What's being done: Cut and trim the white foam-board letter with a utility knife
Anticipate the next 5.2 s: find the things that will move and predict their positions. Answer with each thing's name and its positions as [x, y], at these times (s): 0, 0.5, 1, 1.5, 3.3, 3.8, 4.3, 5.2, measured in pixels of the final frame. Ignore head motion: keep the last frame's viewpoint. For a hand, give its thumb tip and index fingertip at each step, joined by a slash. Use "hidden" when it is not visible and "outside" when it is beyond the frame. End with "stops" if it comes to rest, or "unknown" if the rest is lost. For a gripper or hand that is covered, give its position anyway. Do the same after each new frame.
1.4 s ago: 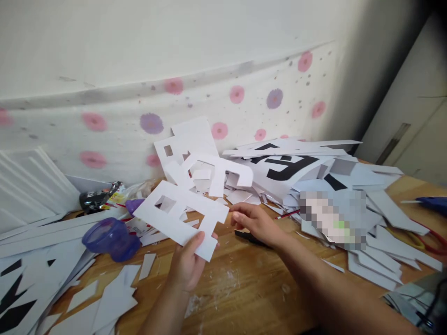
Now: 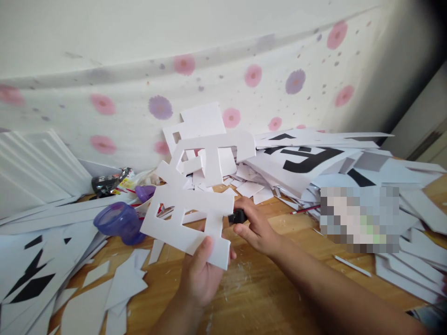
white foam-board letter: [197, 193] [204, 190] [188, 191] [183, 190] hidden hidden [183, 187] [193, 194]
black utility knife: [237, 217] [248, 210] [249, 216] [246, 225] [279, 230] [279, 230] [279, 230] [240, 232]
right hand: [235, 229]/[226, 212] [242, 223]/[233, 207] [247, 225]/[236, 211] [227, 231]/[230, 230] [360, 198]/[350, 189] [373, 229]/[375, 207] [362, 234]/[367, 210] [235, 238]/[237, 236]

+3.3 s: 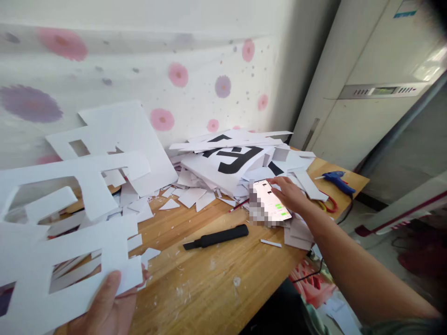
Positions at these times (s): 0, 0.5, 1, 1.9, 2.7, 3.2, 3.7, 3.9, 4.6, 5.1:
white foam-board letter: hidden hidden [58, 239] [71, 248] [99, 242] [93, 244] [93, 238] [92, 237] [71, 233] [73, 244]
black utility knife: [218, 237] [218, 237] [218, 237] [162, 267] [163, 274] [179, 246] [176, 257] [179, 253] [189, 239] [176, 258]
right hand: [273, 189]/[268, 183] [281, 213]/[282, 195] [274, 219]/[276, 199] [156, 276]/[156, 275] [152, 274]/[158, 275] [164, 253]/[170, 252] [148, 281]/[152, 277] [152, 272]/[161, 273] [171, 243]/[174, 244] [154, 273]/[160, 269]

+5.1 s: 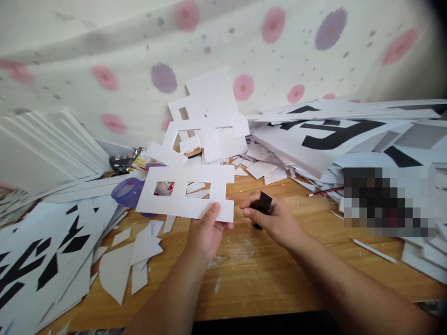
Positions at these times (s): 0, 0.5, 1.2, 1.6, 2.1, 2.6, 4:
white foam-board letter: [193, 167] [211, 168] [225, 173] [229, 171] [228, 171] [206, 170] [201, 163]
black utility knife: [261, 207] [262, 208] [248, 220] [250, 219] [249, 217] [269, 200] [292, 215]
left hand: [220, 203]/[221, 201] [230, 205]/[238, 212] [223, 214]/[233, 230] [226, 215]/[234, 231] [226, 215]/[235, 233] [225, 208]/[231, 210] [243, 214]/[244, 207]
right hand: [243, 211]/[245, 211] [245, 205]/[252, 215] [247, 232]/[234, 215] [249, 233]/[235, 215] [249, 229]/[237, 213] [251, 198]/[254, 194] [292, 228]/[293, 234]

